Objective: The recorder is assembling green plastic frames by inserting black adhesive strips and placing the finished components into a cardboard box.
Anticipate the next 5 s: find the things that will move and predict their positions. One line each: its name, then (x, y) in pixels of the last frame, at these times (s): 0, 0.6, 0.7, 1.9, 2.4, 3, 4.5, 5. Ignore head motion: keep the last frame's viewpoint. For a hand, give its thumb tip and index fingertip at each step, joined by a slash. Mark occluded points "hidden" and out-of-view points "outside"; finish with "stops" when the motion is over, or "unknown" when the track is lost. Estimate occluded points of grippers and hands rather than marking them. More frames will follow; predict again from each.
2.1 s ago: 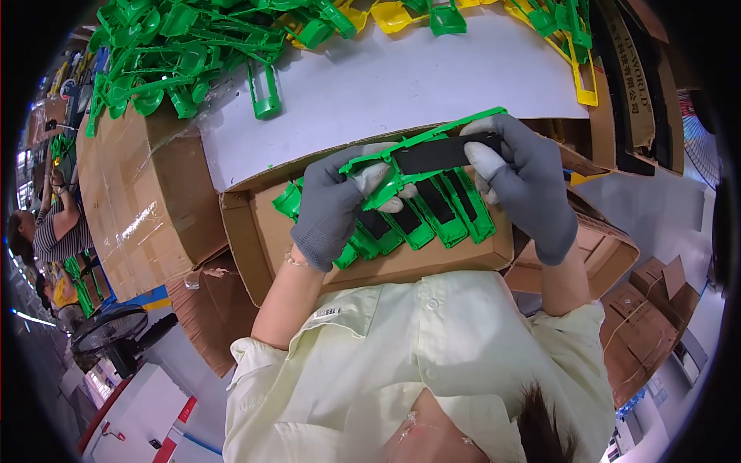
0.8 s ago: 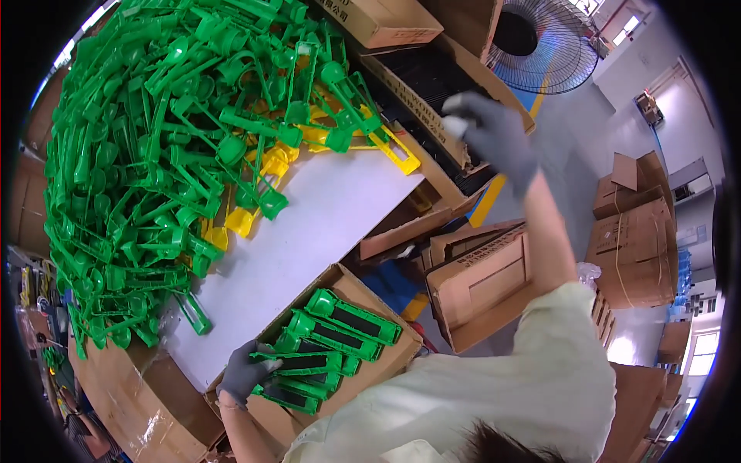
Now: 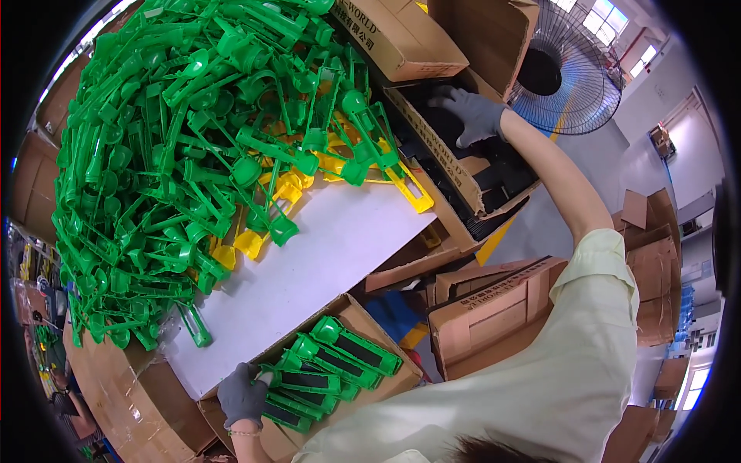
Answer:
stack of black strips: (445, 119) (440, 120) (441, 120) (337, 227) (334, 231) (326, 234) (336, 222) (336, 222)
green plastic frame: hidden hidden hidden hidden hidden (285, 270) (310, 336) (318, 365)
black adhesive strip: hidden hidden hidden hidden hidden hidden (324, 330) (328, 362)
left hand: (268, 376)/(253, 373) (271, 375)/(256, 370) (270, 375)/(256, 369) (271, 327)/(257, 311) (300, 234)/(300, 213) (280, 288)/(282, 270) (289, 353)/(296, 335) (307, 378)/(305, 363)
right hand: (466, 141)/(430, 99) (459, 144)/(424, 98) (462, 146)/(426, 99) (364, 239)/(313, 200) (346, 253)/(313, 201) (331, 261)/(312, 221) (338, 321)/(331, 310) (349, 346)/(352, 311)

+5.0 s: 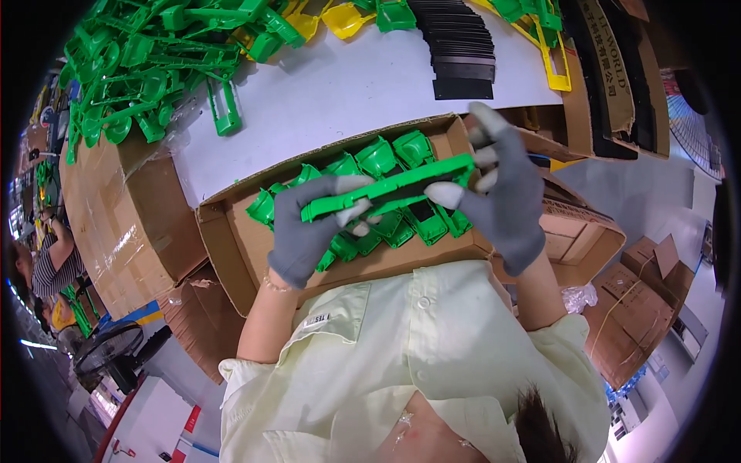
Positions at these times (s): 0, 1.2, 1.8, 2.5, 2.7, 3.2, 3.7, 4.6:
green plastic frame: (388, 225) (366, 206) hidden hidden hidden hidden hidden hidden
green plastic frame: hidden hidden hidden hidden hidden hidden (264, 61) (350, 64)
left hand: (365, 205)/(370, 183) (320, 220)/(278, 187) (210, 88)/(208, 64) (195, 36)/(193, 5) (218, 89)/(220, 50) (70, 121)/(62, 129) (120, 109)/(113, 98) (197, 110)/(178, 71)
right hand: (438, 181)/(459, 140) (425, 213)/(440, 169) (480, 101)/(478, 81) (481, 103)/(480, 81) (481, 102)/(480, 80) (390, 98)/(392, 32) (274, 56)/outside (363, 69)/(349, 53)

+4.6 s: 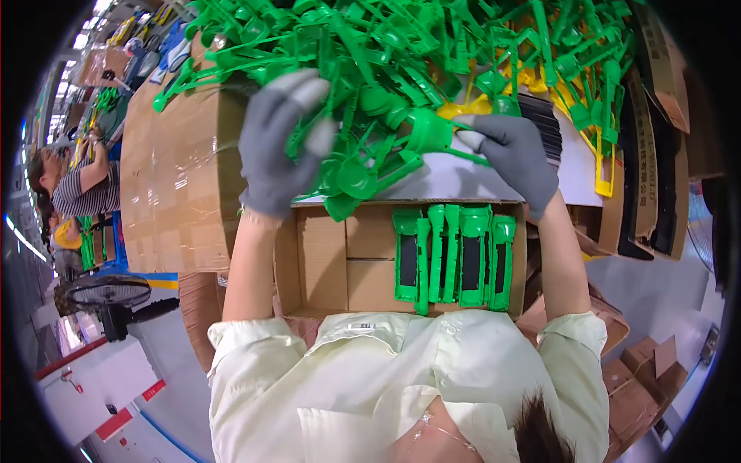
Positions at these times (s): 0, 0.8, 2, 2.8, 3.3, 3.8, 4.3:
green plastic frame: (454, 137) (437, 210) (459, 226) (437, 265) (344, 276) (374, 255) (374, 255)
black adhesive strip: hidden (518, 177) (490, 229) (450, 268) (348, 277) (375, 258) (375, 258)
black adhesive strip: hidden hidden (532, 177) (532, 177) (526, 172) (518, 177) (523, 204)
left hand: (337, 129)/(339, 89) (398, 218)/(411, 205) (431, 231)/(442, 213) (422, 266)/(427, 249) (327, 268)/(326, 260) (354, 167)/(328, 158) (319, 210)/(317, 186)
right hand: (464, 145)/(456, 127) (525, 187)/(525, 167) (507, 228)/(504, 217) (475, 262)/(487, 239) (524, 191)/(526, 170) (523, 183)/(527, 170) (544, 192)/(547, 174)

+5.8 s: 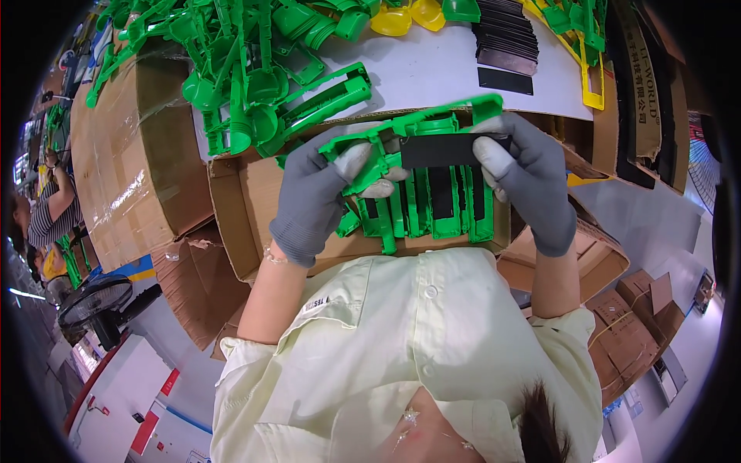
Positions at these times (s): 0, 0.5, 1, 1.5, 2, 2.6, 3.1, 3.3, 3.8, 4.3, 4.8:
green plastic frame: (408, 139) (404, 151) (399, 167) (284, 223) (319, 189) stops
black adhesive strip: (449, 150) (433, 149) (408, 166) (286, 223) (324, 193) stops
green plastic frame: hidden hidden hidden hidden (242, 95) (240, 101) (197, 171) (333, 145) (381, 147) (374, 206) (311, 203)
black adhesive strip: (505, 80) (505, 80) (505, 80) (505, 80) (490, 73) (488, 85) (458, 114) (376, 153) (402, 152) (393, 209) (314, 206)
left hand: (368, 151)/(380, 126) (376, 158)/(384, 135) (368, 171)/(374, 153) (254, 222)/(255, 209) (243, 159)/(224, 157) (233, 131)/(229, 139) (179, 206)/(172, 181) (286, 184)/(291, 152) (355, 168)/(360, 143) (352, 211)/(355, 191) (277, 196)/(268, 180)
right hand: (475, 148)/(469, 139) (462, 143)/(465, 131) (450, 149)/(462, 130) (504, 115)/(502, 89) (495, 89)/(484, 72) (513, 87)/(520, 77) (501, 112)/(491, 89) (432, 138)/(416, 114) (433, 146)/(431, 129) (423, 204)/(427, 179) (526, 89)/(529, 70)

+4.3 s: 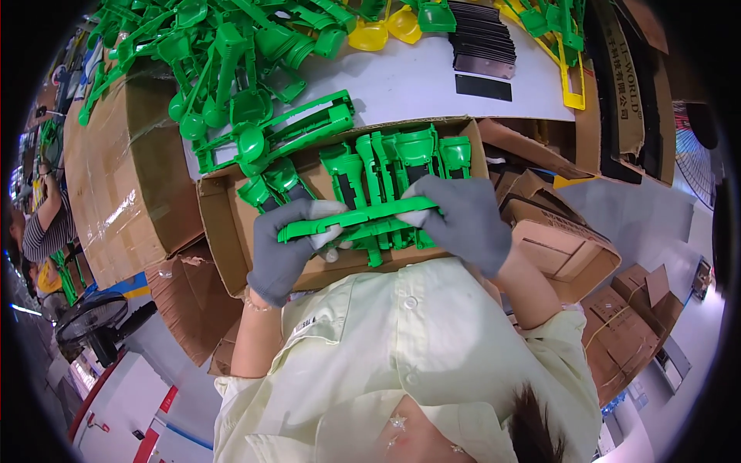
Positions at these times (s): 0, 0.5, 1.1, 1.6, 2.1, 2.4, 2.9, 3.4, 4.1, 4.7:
green plastic frame: (357, 220) (298, 218) (295, 201) stops
black adhesive strip: (373, 222) (302, 221) (303, 207) stops
green plastic frame: hidden hidden hidden (345, 160) (361, 176) (364, 196) (305, 225) (306, 233) stops
black adhesive strip: (483, 88) (482, 86) (508, 85) (382, 175) (391, 176) (375, 198) (308, 223) (310, 235) stops
green plastic frame: (299, 137) (299, 137) (299, 137) (299, 137) (299, 137) (299, 137) (299, 137) (300, 133) (298, 136) (241, 113)
left hand: (335, 225)/(338, 206) (265, 212)/(256, 197) (211, 160)/(221, 137) (301, 188)/(302, 154) (346, 188)/(350, 166) (334, 206)/(339, 183) (273, 219)/(280, 206) (257, 148)/(252, 130) (259, 165)/(264, 137) (221, 150)/(208, 144)
right hand: (405, 216)/(408, 191) (505, 96)/(507, 77) (514, 101)/(517, 96) (420, 167)/(415, 163) (409, 171)/(420, 160) (410, 170)/(430, 141) (449, 147)/(452, 118) (478, 80)/(484, 64) (488, 64)/(486, 49) (480, 104)/(504, 52)

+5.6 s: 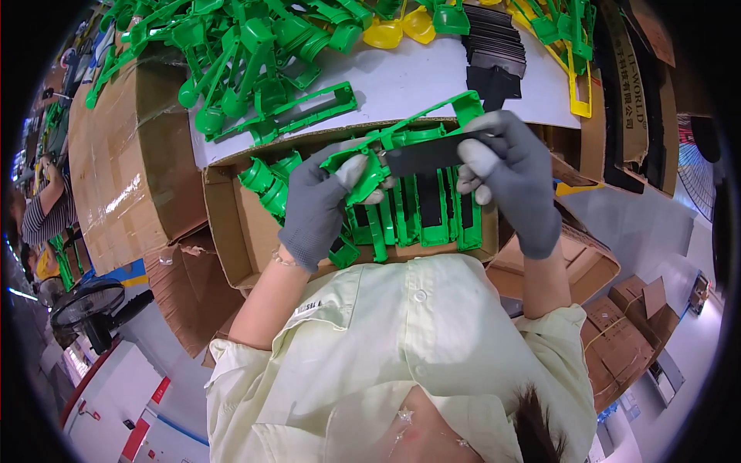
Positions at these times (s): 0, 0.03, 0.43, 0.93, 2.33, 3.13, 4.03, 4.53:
green plastic frame: (401, 141) (403, 144) (404, 152) (412, 152) (396, 182) (326, 202) (343, 194) (343, 194)
black adhesive strip: (438, 153) (430, 157) (423, 154) (436, 176) (411, 185) (331, 206) (344, 201) (344, 201)
left hand: (358, 160)/(367, 142) (360, 162)/(368, 142) (364, 171)/(375, 149) (392, 168)/(397, 135) (375, 193)/(379, 173) (306, 182)/(289, 162) (249, 148)/(232, 126) (252, 140)/(238, 133)
right hand: (483, 134)/(479, 126) (470, 142)/(468, 131) (451, 146)/(454, 132) (463, 154)/(457, 149) (459, 158)/(477, 136) (373, 242)/(369, 201) (466, 119)/(468, 103) (492, 95)/(520, 82)

